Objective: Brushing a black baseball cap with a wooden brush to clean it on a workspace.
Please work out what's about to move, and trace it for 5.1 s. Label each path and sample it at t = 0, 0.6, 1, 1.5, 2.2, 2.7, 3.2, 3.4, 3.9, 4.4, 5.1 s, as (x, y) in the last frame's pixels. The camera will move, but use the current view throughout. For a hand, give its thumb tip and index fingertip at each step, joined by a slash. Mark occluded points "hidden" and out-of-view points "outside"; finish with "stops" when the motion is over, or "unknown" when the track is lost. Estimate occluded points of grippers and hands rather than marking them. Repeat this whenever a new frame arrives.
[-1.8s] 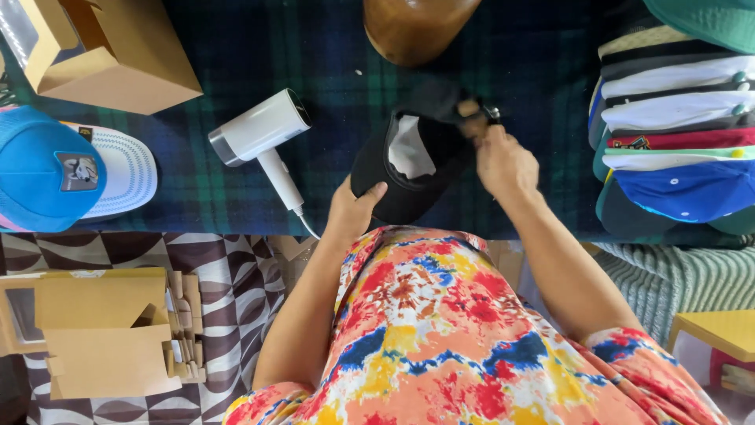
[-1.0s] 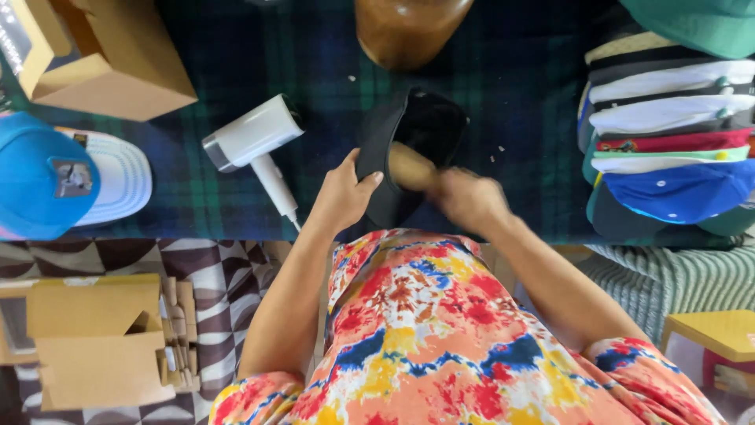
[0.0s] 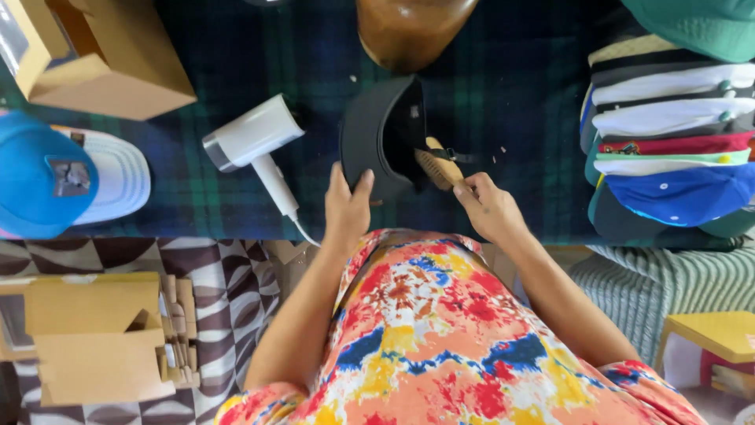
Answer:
black baseball cap with orange logo: (387, 139) (408, 139) (402, 145) (412, 113) (424, 129) (408, 126) (427, 123) (429, 127) (414, 142) (423, 138) (427, 107)
wooden brush: (442, 168) (407, 174) (440, 152) (465, 137) (425, 144) (437, 224) (438, 151) (410, 175) (424, 146) (417, 205) (437, 145)
left hand: (370, 171)/(360, 164) (367, 166)/(361, 155) (358, 156)/(350, 139) (363, 134)/(334, 106) (387, 128)/(380, 111) (367, 125)/(355, 113) (389, 154)/(389, 149) (380, 139)/(383, 136) (374, 139)/(369, 133) (379, 132)/(384, 127) (379, 137)/(386, 132)
right hand: (457, 189)/(468, 186) (427, 181)/(438, 179) (456, 174)/(462, 176) (474, 159)/(483, 163) (442, 161)/(455, 156) (463, 230)/(459, 223) (452, 169)/(464, 154) (425, 195)/(437, 185) (457, 166)/(457, 163) (423, 217)/(441, 210) (440, 186)/(458, 183)

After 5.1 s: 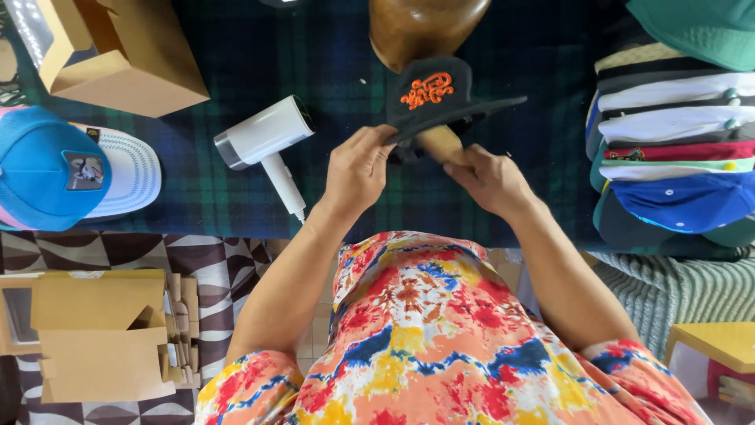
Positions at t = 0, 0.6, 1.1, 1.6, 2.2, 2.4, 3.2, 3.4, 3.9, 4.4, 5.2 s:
black baseball cap with orange logo: (436, 106) (437, 174) (448, 156) (410, 128) (437, 152) (427, 97) outside outside (425, 133) stops
wooden brush: (445, 146) (466, 105) (409, 184) (505, 156) (497, 181) stops
left hand: (389, 135)/(396, 130) (401, 190)/(401, 180) (397, 189)/(398, 178) (374, 184)/(380, 178) (364, 201)/(371, 161) (366, 97)/(361, 66) outside outside (364, 104)/(360, 84) (360, 106)/(366, 98) (382, 99)/(377, 71)
right hand: (447, 187)/(464, 185) (464, 136)/(480, 144) (428, 203)/(441, 191) (509, 174)/(498, 182) (484, 98)/(476, 76) (474, 57)/(478, 36) outside outside (481, 79)/(473, 61) (491, 103)/(480, 109) (479, 96)/(476, 78)

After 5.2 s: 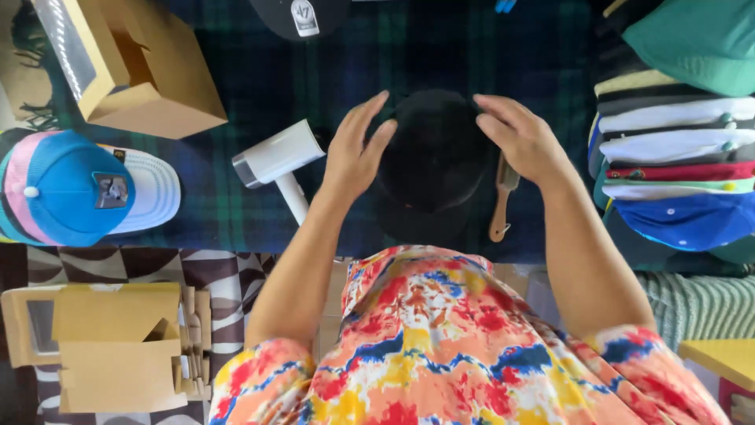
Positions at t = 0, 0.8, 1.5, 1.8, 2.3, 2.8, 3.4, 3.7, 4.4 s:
black baseball cap with orange logo: (433, 161) (428, 168) (426, 153) (429, 151) (416, 151) (423, 140) stops
wooden brush: (504, 194) (504, 194) (506, 174) (523, 135) (411, 116) (467, 55) (437, 53) (437, 90) (447, 55)
left hand: (390, 129)/(386, 104) (404, 238)/(403, 243) (447, 208)/(449, 190) (443, 208)/(453, 191) (452, 205)/(460, 188) (455, 195)/(465, 180) stops
right hand: (480, 126)/(477, 109) (426, 85)/(428, 94) (498, 203)/(516, 199) (530, 170)/(547, 142) (452, 124)/(443, 100) (483, 82)/(480, 72) (465, 78)/(476, 76) (479, 117)/(481, 112) (480, 91)/(469, 73)

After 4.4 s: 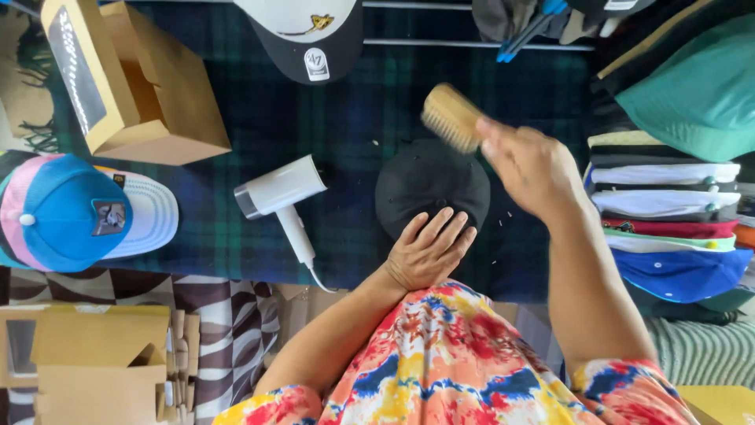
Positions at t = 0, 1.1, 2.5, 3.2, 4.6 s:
wooden brush: (458, 119) (503, 175) (490, 192) (487, 141) (433, 130)
left hand: (459, 250)/(475, 232) (436, 253)/(431, 229) (386, 252)/(382, 251) (382, 251)/(381, 253) (428, 133)/(409, 138)
right hand: (486, 150)/(476, 132) (514, 201)/(516, 180) (498, 232)/(499, 211) (497, 176)/(496, 155) (439, 242)/(434, 226)

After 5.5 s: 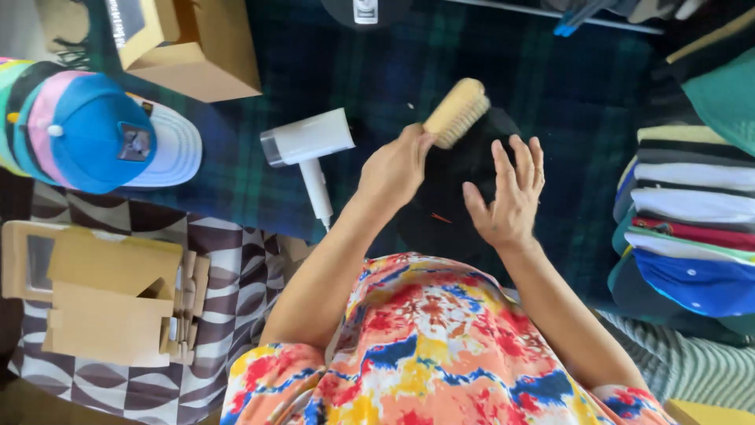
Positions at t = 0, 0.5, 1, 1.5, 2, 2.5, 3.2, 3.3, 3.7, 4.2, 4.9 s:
black baseball cap with orange logo: (458, 183) (454, 180) (451, 181) (451, 173) (454, 166) (462, 160) (465, 164) (465, 171) (469, 150) (456, 173) (452, 171)
wooden brush: (453, 116) (408, 160) (386, 170) (394, 148) (407, 108) (502, 111) (503, 110) (498, 93) (518, 141) (510, 112) (530, 189)
left hand: (426, 145)/(417, 143) (401, 197)/(392, 165) (389, 202)/(377, 172) (389, 186)/(384, 160) (394, 151)/(392, 119) (464, 109)/(490, 95) (484, 87)/(451, 103) (470, 76)/(441, 97) (473, 176)/(466, 175) (417, 226)/(397, 209) (407, 221)/(405, 213)
right hand: (463, 183)/(493, 145) (469, 180)/(491, 143) (470, 181)/(490, 146) (485, 180)/(494, 149) (482, 178)/(491, 151) (454, 196)/(449, 188) (459, 216)/(455, 205) (461, 217)/(456, 205) (480, 196)/(489, 166) (521, 153)/(523, 135) (533, 226)/(540, 224)

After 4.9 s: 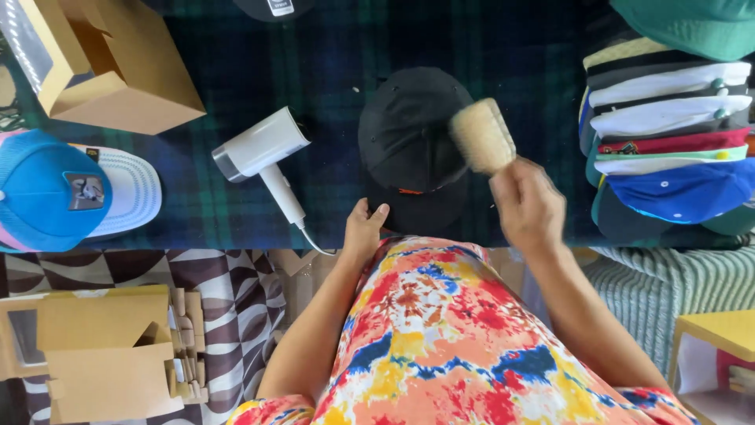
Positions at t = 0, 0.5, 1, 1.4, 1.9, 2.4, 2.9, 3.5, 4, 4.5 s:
wooden brush: (486, 139) (412, 190) (463, 147) (396, 217) (398, 223) (408, 235) (422, 200) (530, 117) (452, 177) (449, 177)
left hand: (382, 204)/(379, 196) (379, 207)/(376, 202) (376, 208)/(375, 204) (370, 203)/(382, 202) (362, 195)/(377, 197) (378, 194)/(376, 194) (386, 207)/(386, 203) (387, 204)/(387, 199) (383, 207)/(382, 202) (394, 188)/(369, 159)
right hand: (498, 175)/(504, 171) (448, 199)/(455, 194) (490, 172)/(497, 173) (422, 228)/(432, 218) (422, 237)/(432, 228) (440, 239)/(442, 235) (451, 214)/(459, 206) (528, 148)/(538, 156) (474, 200)/(486, 200) (468, 208)/(480, 201)

